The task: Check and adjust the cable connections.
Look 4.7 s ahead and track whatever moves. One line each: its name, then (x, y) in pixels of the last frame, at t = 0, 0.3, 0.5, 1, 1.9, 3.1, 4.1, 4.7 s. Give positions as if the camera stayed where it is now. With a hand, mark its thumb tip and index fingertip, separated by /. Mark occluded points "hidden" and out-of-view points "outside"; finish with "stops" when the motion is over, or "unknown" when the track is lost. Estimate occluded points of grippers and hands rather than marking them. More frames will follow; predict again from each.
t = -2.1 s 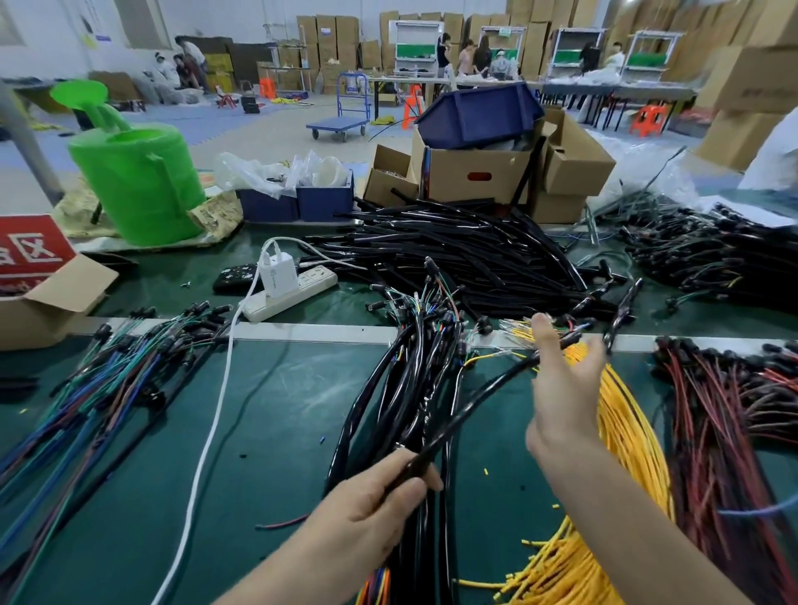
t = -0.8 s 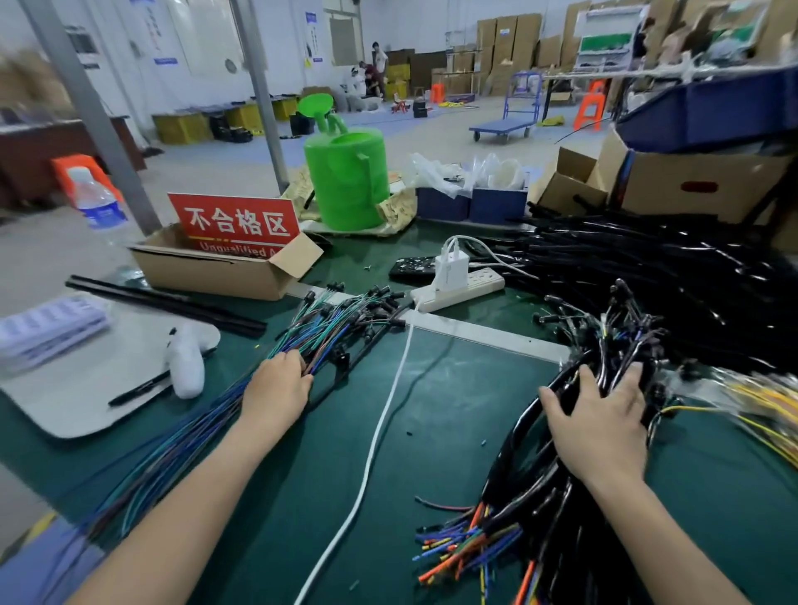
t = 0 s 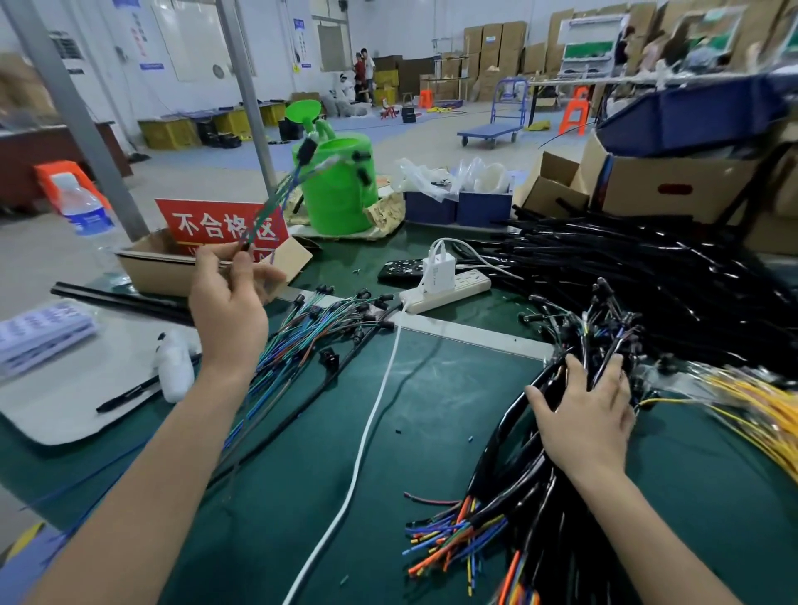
blue, green and brown wire bundle: (243, 256) (410, 325) (523, 395) (577, 442) (595, 431) stops
single yellow wire: hidden hidden hidden hidden (796, 423) (652, 430) (609, 427) (608, 428)
left hand: (240, 251)/(249, 256) (422, 322)/(438, 327) (522, 398)/(536, 403) (484, 480)/(507, 498) (570, 474)/(579, 502) (580, 484)/(622, 512) (564, 480)/(575, 507) (565, 482)/(580, 510)
right hand: (530, 386)/(572, 357) (522, 340)/(501, 355) (588, 341)/(556, 338) (703, 368)/(691, 371) (796, 441)/(791, 436) (771, 331)/(755, 331) outside outside

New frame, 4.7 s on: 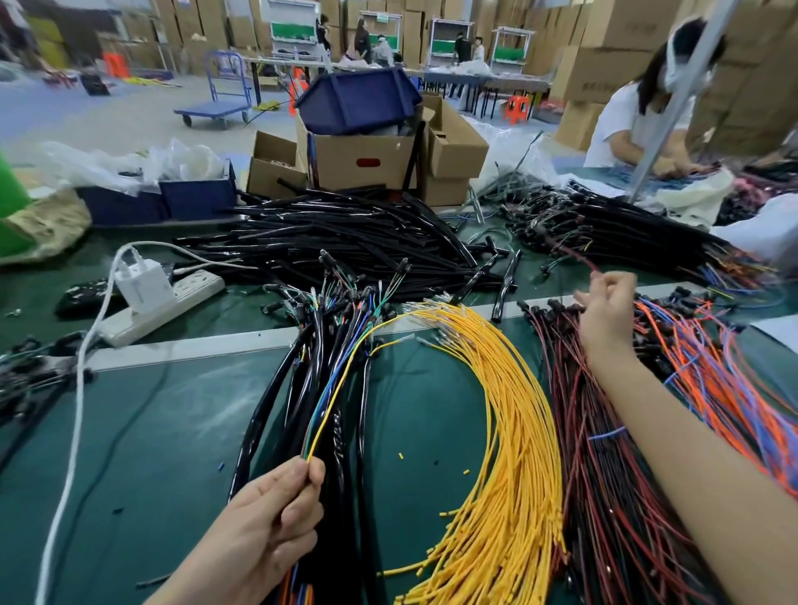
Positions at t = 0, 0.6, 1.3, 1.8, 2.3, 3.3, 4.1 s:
blue, green and brown wire bundle: (320, 405) (313, 412) (319, 411) (327, 412) (384, 349) (426, 382) (450, 358)
single yellow wire: (333, 394) (326, 399) (321, 414) (338, 412) (355, 401) (393, 376) hidden
red and black wire pair: (602, 293) (535, 240) (340, 416) (345, 411) hidden hidden hidden
left hand: (309, 464)/(325, 483) (308, 464)/(327, 471) (337, 480)/(338, 493) (316, 481)/(350, 478) (333, 368)/(348, 383) (347, 354)/(371, 341) (417, 334)/(434, 332)
right hand: (600, 275)/(592, 280) (572, 65)/(539, 143) (375, 290)/(376, 322) (388, 303)/(380, 336) (352, 359)/(384, 377) (415, 378)/(421, 413) (434, 361)/(430, 377)

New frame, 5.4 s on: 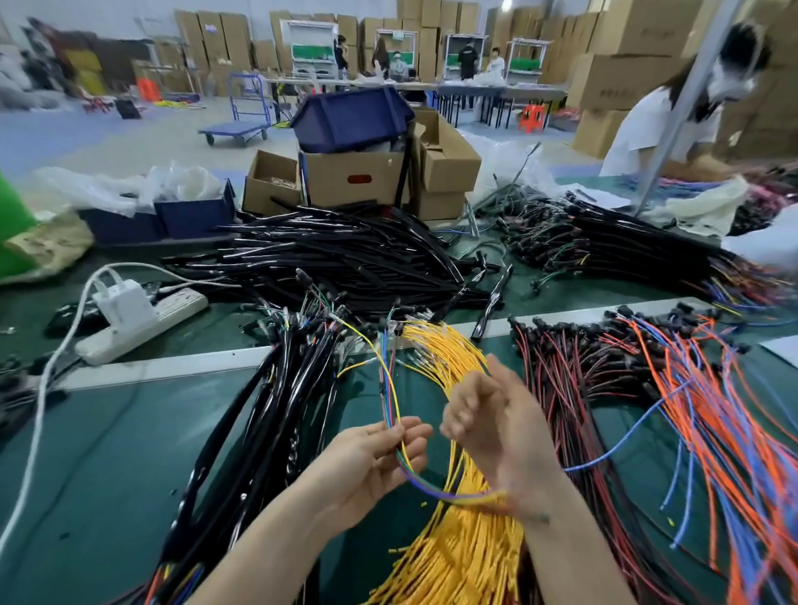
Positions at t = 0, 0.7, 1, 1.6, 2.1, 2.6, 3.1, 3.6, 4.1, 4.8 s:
blue, green and brown wire bundle: (401, 449) (397, 475) (397, 476) (398, 480) (398, 475) (399, 476) (399, 476) (400, 478) (398, 476) (369, 464)
single yellow wire: (395, 412) (394, 433) (395, 432) (396, 433) (396, 431) (396, 429) (394, 429) (396, 428) (390, 430) (372, 419)
orange and blue wire pair: hidden hidden (694, 395) (688, 372) (650, 423) (639, 421) (634, 414) (667, 290) (534, 352) (385, 405)
left hand: (406, 427)/(423, 426) (404, 449)/(417, 445) (405, 451)/(419, 448) (406, 451)/(420, 449) (407, 452)/(419, 450) (407, 453)/(420, 451) (408, 453)/(421, 453) (409, 454)/(423, 452) (408, 451)/(413, 461) (377, 428)/(402, 429)
right hand: (472, 355)/(468, 409) (616, 438)/(626, 440) (658, 383)/(687, 376) (665, 343)/(679, 353) (636, 407)/(665, 433) (574, 338)/(591, 335) (579, 342)/(589, 340) (670, 192)/(681, 189) (519, 199)/(517, 201) (399, 322)/(414, 301)

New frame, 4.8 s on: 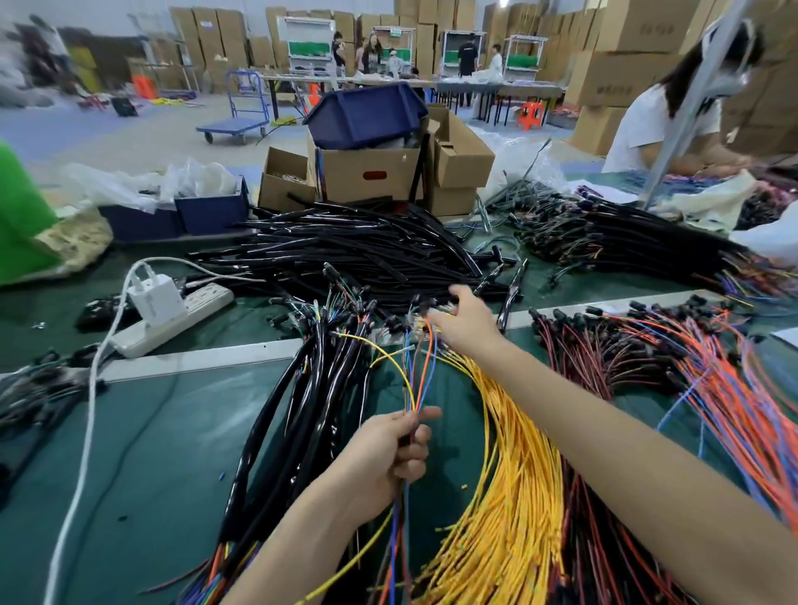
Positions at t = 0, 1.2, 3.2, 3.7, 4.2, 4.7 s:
blue, green and brown wire bundle: (407, 449) (490, 437) (529, 441) (527, 430) (513, 434) (515, 432)
orange and blue wire pair: (420, 393) (504, 429) (541, 440) (535, 424) (525, 420) (527, 424)
black sleeve tube: (511, 294) (511, 294) (511, 275) (442, 321) (302, 414) (225, 497)
left hand: (416, 414)/(440, 415) (319, 445)/(337, 459) (477, 279)/(483, 277) unknown
right hand: (430, 313)/(442, 293) (322, 431)/(337, 438) (432, 385)/(421, 394) (396, 401)/(387, 402) (395, 405)/(383, 399) (389, 418)/(378, 413)

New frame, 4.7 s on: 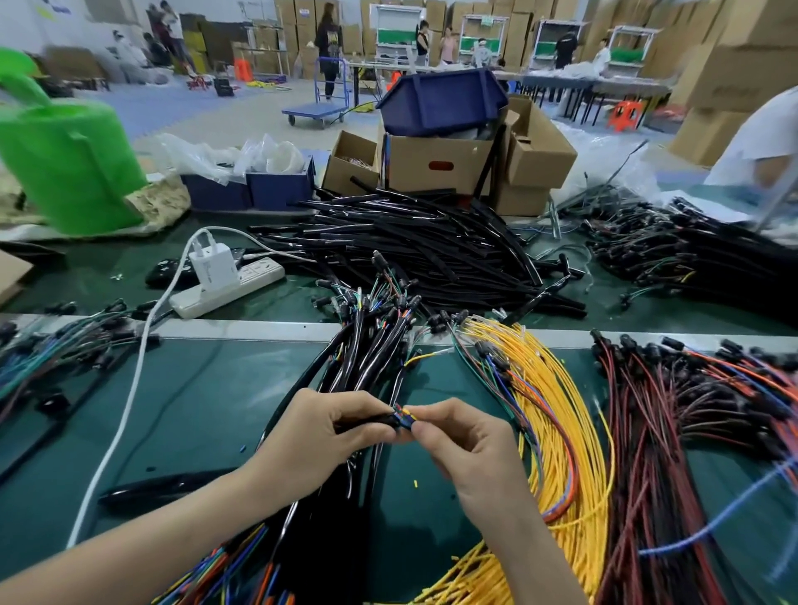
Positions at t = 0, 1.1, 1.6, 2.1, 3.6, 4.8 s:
blue, green and brown wire bundle: (555, 474) (555, 480) (558, 479) (559, 481) (548, 465) (364, 366)
black sleeve tube: (237, 474) (217, 465) (247, 469) (267, 464) (314, 464) (106, 483)
left hand: (389, 433)/(405, 421) (383, 459)/(391, 458) (387, 451)/(392, 467) (376, 436)/(392, 457) (410, 450)/(400, 460) (294, 380)/(293, 418)
right hand: (413, 426)/(401, 420) (387, 463)/(381, 453) (386, 457)/(386, 451) (391, 445)/(395, 445) (422, 416)/(420, 430) (398, 308)/(382, 356)

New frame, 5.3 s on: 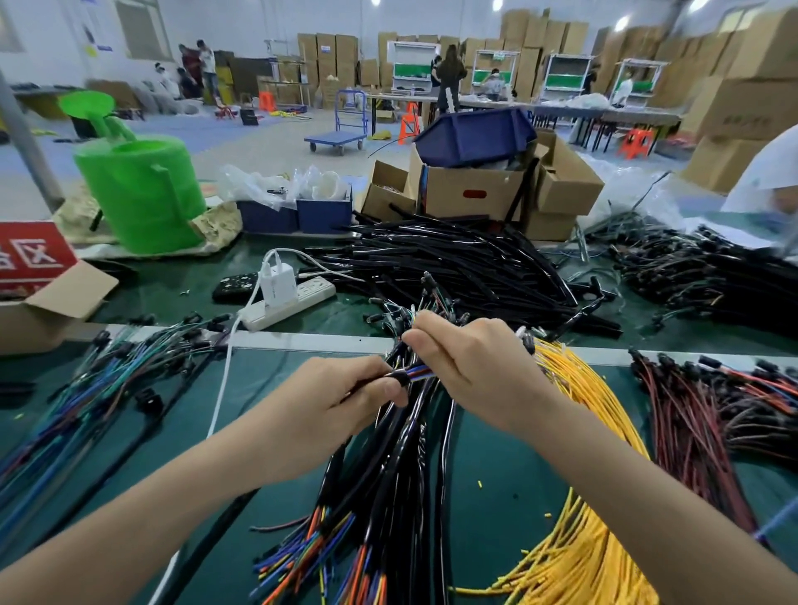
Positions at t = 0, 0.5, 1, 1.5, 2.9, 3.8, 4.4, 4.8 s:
blue, green and brown wire bundle: (418, 372) (425, 384) (429, 405) (449, 416) (374, 400) (399, 419) (399, 419) hidden
black sleeve tube: (299, 443) (317, 451) (324, 456) (372, 443) (374, 400) (399, 419) (399, 419) hidden
blue, green and brown wire bundle: hidden hidden hidden hidden hidden (70, 415) (33, 307) (370, 386)
left hand: (397, 378)/(404, 405) (424, 390)/(434, 414) (440, 404)/(430, 447) (446, 420)/(435, 449) (341, 505)/(313, 531) (110, 412)/(87, 402) (64, 294)/(69, 269) (348, 415)/(365, 388)
right hand: (403, 326)/(426, 350) (415, 350)/(425, 369) (393, 472)/(398, 378) (452, 432)/(479, 412) (373, 299)/(393, 303) (391, 399)/(372, 368) (386, 401)/(370, 369) (417, 321)/(387, 334)

